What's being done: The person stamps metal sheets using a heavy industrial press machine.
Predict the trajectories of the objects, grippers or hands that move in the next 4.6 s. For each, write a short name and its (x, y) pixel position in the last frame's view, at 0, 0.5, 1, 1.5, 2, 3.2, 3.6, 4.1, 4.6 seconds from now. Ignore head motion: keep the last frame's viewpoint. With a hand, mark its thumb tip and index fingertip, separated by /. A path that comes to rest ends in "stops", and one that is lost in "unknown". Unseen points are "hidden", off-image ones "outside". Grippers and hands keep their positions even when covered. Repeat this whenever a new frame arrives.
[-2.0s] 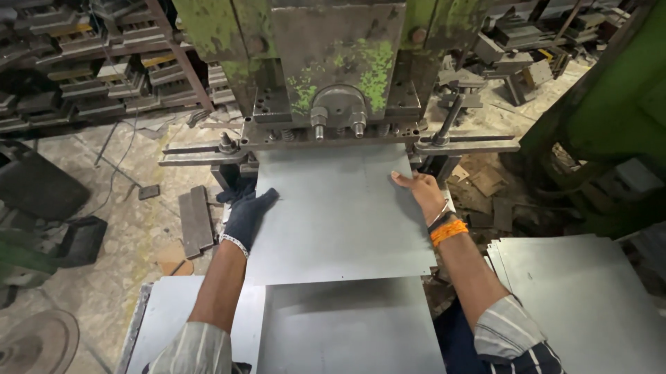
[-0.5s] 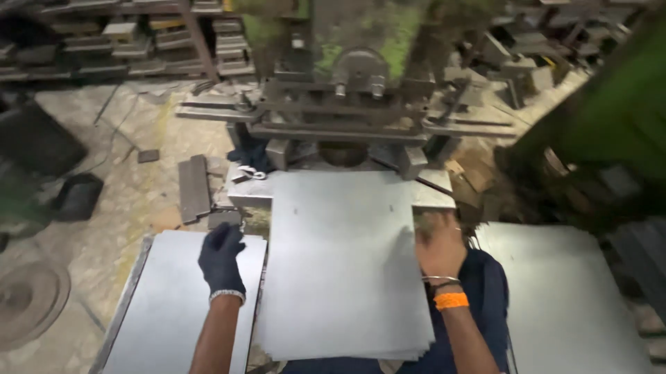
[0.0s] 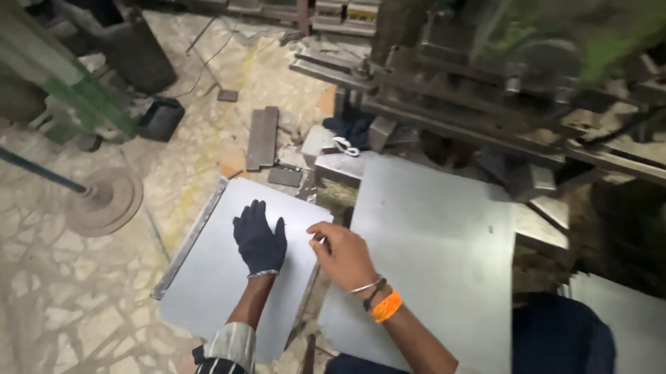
grey metal sheet: (245, 268) (243, 263) (211, 237) (400, 232) (475, 190) (473, 174) (463, 176) (447, 237) (438, 251)
left hand: (280, 221)/(261, 203) (208, 226)/(173, 240) (146, 200)/(134, 208) (308, 198)/(318, 186) (392, 161)/(392, 153) (398, 135)/(397, 128) (394, 133)/(393, 132) (378, 188)/(383, 186) (341, 185)/(334, 179)
right hand: (316, 242)/(314, 232) (311, 256)/(307, 250) (327, 245)/(325, 230) (479, 250)/(484, 227) (550, 201)/(543, 185) (548, 172)/(540, 160) (537, 170)/(532, 157) (532, 222)/(524, 208) (521, 235)/(534, 227)

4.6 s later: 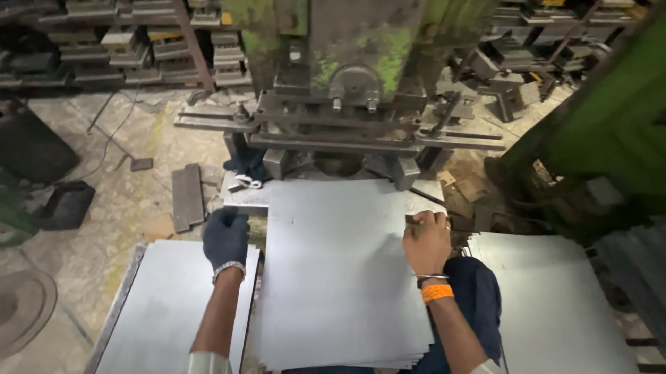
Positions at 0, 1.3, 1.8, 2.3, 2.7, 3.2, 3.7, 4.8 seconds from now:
grey metal sheet: (175, 310) (181, 329) (179, 284) (339, 225) (353, 222) (341, 194) (342, 199) (341, 205)
left hand: (245, 216)/(238, 212) (119, 295)/(98, 322) (88, 275)/(95, 274) (276, 215)/(278, 200) (285, 204)/(287, 197) (289, 165)/(291, 165) (290, 169)/(285, 167) (287, 166)/(290, 164)
right hand: (409, 226)/(415, 216) (227, 296)/(225, 289) (225, 270)/(231, 254) (405, 216)/(402, 200) (416, 199)/(411, 189) (406, 162)/(402, 161) (406, 163)/(401, 161) (398, 168)/(395, 164)

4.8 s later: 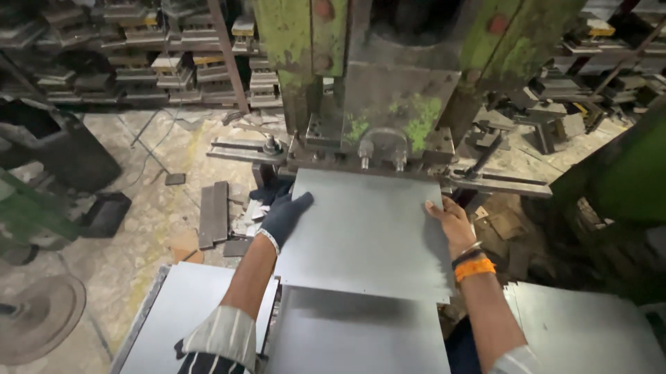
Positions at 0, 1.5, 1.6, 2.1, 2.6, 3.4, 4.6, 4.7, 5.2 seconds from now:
grey metal sheet: (364, 234) (406, 293) stops
grey metal sheet: (187, 317) (187, 317) (187, 317) (161, 347) (179, 349) (206, 312) (367, 232) stops
left hand: (309, 197)/(313, 194) (186, 302)/(151, 292) (166, 302)/(117, 306) (166, 315)/(133, 310) (162, 310)/(141, 310) (164, 297)/(181, 302) (306, 203)/(307, 198) (305, 199)/(307, 197) (310, 196)/(311, 192)
right hand: (427, 205)/(424, 199) (242, 305)/(250, 299) (242, 311)/(251, 304) (238, 333)/(248, 333) (244, 341)/(273, 343) (303, 279)/(305, 285) (429, 204)/(427, 210) (426, 204)/(430, 214) (432, 204)/(428, 206)

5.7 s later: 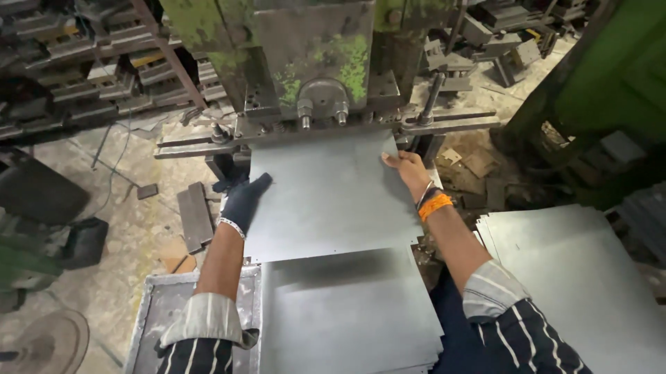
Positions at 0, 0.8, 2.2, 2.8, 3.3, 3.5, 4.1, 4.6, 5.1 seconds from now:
grey metal sheet: (328, 194) (334, 242) (332, 275) (332, 276) (433, 289) (516, 302) (546, 262) (533, 264) (541, 267)
stack of metal sheets: (347, 314) (347, 314) (331, 277) (330, 279) (424, 289) (503, 302) (533, 267) (520, 270) (529, 273)
left hand: (269, 177)/(268, 170) (267, 245)/(265, 229) (293, 262)/(265, 233) (270, 251)/(267, 245) (367, 257)/(351, 243) (449, 275)/(425, 255) (526, 313)/(520, 264) (509, 331)/(517, 281) (528, 284)/(484, 234)
right hand: (384, 155)/(383, 159) (393, 217)/(395, 197) (376, 246)/(400, 223) (380, 239)/(385, 222) (496, 255)/(504, 251) (594, 255)/(600, 258) (577, 251)/(621, 248) (571, 256)/(609, 253) (593, 221)/(605, 240)

